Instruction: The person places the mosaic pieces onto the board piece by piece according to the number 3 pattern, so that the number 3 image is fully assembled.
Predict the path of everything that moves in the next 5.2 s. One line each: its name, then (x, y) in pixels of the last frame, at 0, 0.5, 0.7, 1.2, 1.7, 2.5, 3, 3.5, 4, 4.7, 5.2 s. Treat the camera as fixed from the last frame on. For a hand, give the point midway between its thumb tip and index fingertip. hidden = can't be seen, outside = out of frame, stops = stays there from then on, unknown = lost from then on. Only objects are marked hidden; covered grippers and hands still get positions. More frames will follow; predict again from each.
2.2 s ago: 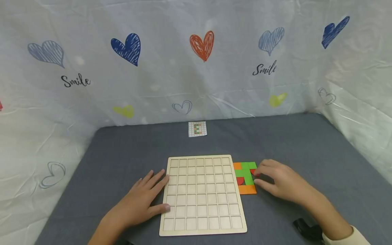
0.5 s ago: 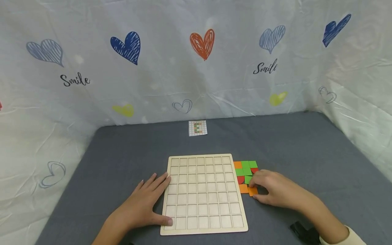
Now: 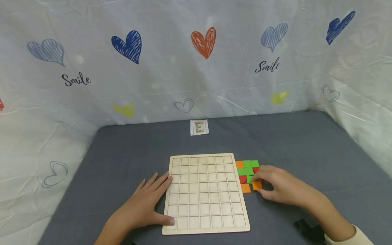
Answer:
orange square tile: (257, 185) (254, 180) (251, 179) (240, 175) (230, 172) (220, 168) (214, 168) stops
right hand: (254, 188) (251, 183) (248, 182) (239, 177) (227, 175) (218, 171) (212, 170) (210, 170) (210, 171) (213, 167) (220, 172)

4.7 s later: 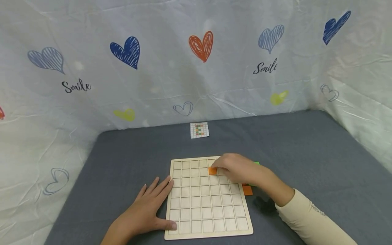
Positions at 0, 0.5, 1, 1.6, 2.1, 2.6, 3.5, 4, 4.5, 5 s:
green square tile: (252, 183) (252, 183) (252, 183) (252, 183) (252, 183) (253, 182) (254, 181) (252, 178) (244, 175) (234, 175)
right hand: (214, 170) (222, 175) (239, 173) (253, 174) (251, 183) (250, 186) (251, 184) (249, 180) (242, 178) (231, 176)

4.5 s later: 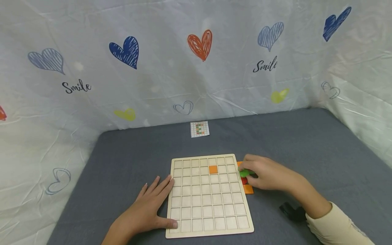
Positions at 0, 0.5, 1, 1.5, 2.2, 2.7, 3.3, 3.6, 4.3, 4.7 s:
green square tile: (244, 174) (234, 173) (225, 175) (217, 174) (209, 172) (206, 171) stops
right hand: (243, 176) (231, 175) (223, 175) (216, 176) (208, 173) (205, 173) (202, 173) stops

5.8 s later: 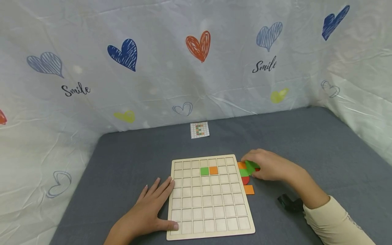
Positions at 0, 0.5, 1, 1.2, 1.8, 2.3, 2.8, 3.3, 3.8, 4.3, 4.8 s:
red quarter-circle tile: (258, 170) (258, 170) (258, 170) (258, 170) (258, 170) (258, 170) (258, 170) (258, 170) (258, 170) (260, 173) (262, 184)
right hand: (246, 169) (244, 170) (252, 169) (253, 170) (253, 168) (253, 168) (253, 169) (253, 168) (257, 173) (258, 175) (262, 185)

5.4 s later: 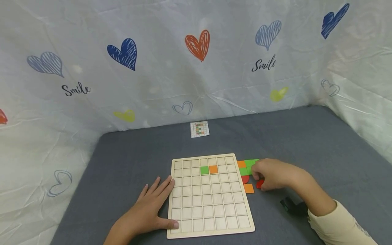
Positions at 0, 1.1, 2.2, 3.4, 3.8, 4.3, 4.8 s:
red quarter-circle tile: (260, 184) (242, 170) (211, 175) (195, 171) stops
right hand: (260, 185) (240, 174) (211, 179) (193, 174) (195, 176) (202, 180) (216, 184)

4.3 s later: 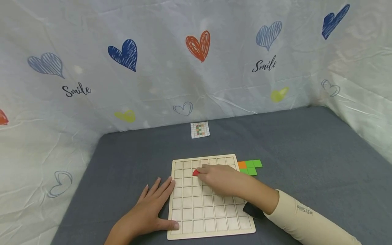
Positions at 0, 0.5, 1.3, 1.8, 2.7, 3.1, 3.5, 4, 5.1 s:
green square tile: (257, 163) (257, 163) hidden hidden (264, 175) (264, 176) (263, 178) (261, 179) (232, 179)
right hand: (202, 181) (217, 185) (251, 173) (259, 171) (260, 179) (260, 180) (261, 180) (259, 181) (231, 180)

